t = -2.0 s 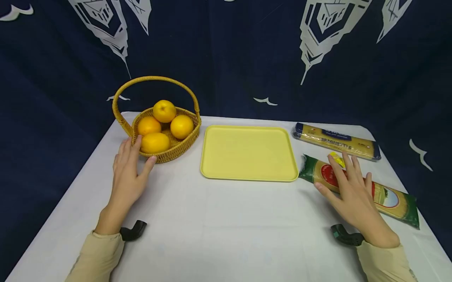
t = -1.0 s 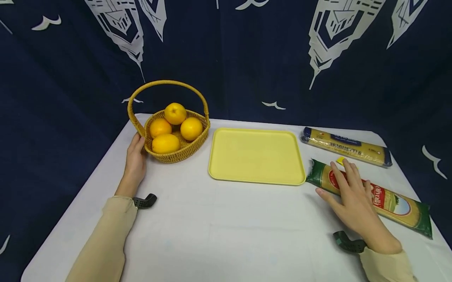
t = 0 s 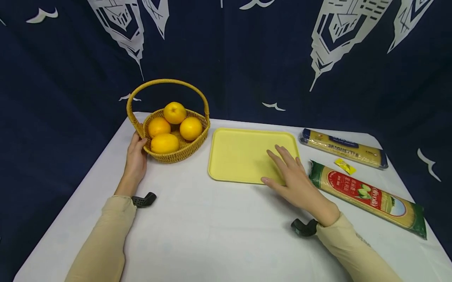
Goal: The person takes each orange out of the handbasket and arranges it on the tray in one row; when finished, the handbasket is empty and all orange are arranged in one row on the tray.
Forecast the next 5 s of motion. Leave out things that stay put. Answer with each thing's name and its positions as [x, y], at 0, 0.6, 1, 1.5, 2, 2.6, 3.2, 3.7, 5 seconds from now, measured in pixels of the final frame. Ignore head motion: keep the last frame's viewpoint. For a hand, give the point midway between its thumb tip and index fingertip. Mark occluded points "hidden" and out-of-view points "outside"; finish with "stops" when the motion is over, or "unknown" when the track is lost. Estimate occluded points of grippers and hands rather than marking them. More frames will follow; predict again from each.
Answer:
yellow orange: [165, 144] [165, 144] [165, 144] [164, 143] [164, 144] [163, 138] [196, 129] [218, 130] [222, 133]
right hand: [269, 166] [209, 149] [182, 140] [169, 139] [168, 142] [166, 136] [203, 126] [225, 126] [227, 131]

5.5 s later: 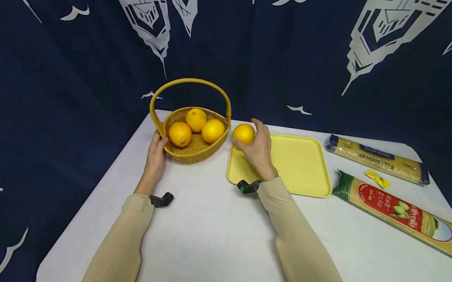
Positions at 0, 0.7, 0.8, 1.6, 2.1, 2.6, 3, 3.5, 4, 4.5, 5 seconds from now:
yellow orange: [213, 131] [213, 131] [213, 131] [206, 133] [205, 133] [220, 124] [242, 128] [269, 128] [265, 137] stops
right hand: [247, 129] [222, 128] [217, 127] [210, 131] [208, 132] [223, 123] [245, 126] [272, 127] [270, 135] [270, 134] [270, 129]

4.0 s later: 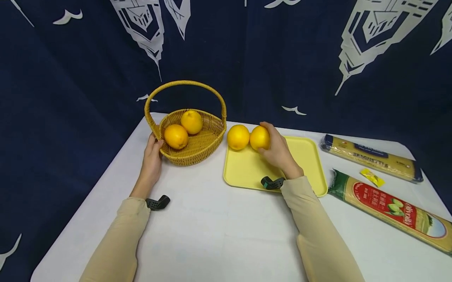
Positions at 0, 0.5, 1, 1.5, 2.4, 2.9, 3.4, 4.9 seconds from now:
darker orange: [176, 136] [176, 136] [176, 136] [176, 136] [176, 136] [175, 139] [176, 140] [270, 128]
right hand: [265, 136] [266, 134] [265, 130] [246, 125] [184, 129] [179, 138] [180, 139] [275, 126]

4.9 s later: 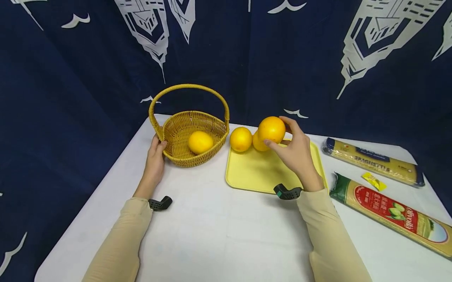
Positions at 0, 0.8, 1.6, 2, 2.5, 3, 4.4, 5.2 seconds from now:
darker orange: [272, 131] [286, 144] stops
yellow orange: [201, 143] [201, 143] [201, 143] [201, 143] [201, 143] [201, 143] [196, 137] [240, 135]
right hand: [277, 129] [293, 143] [291, 140] [288, 131] [263, 137] [226, 141] [197, 134] [242, 132]

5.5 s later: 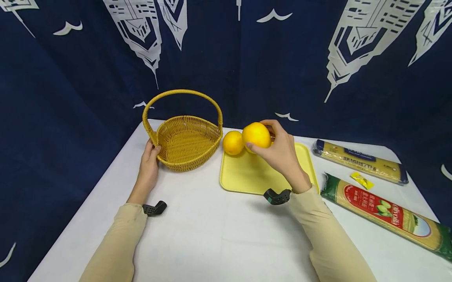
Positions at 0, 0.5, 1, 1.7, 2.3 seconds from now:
yellow orange: [256, 137] [295, 136] [305, 146] [302, 149] [303, 150]
right hand: [260, 134] [299, 131] [310, 140] [309, 143] [316, 144]

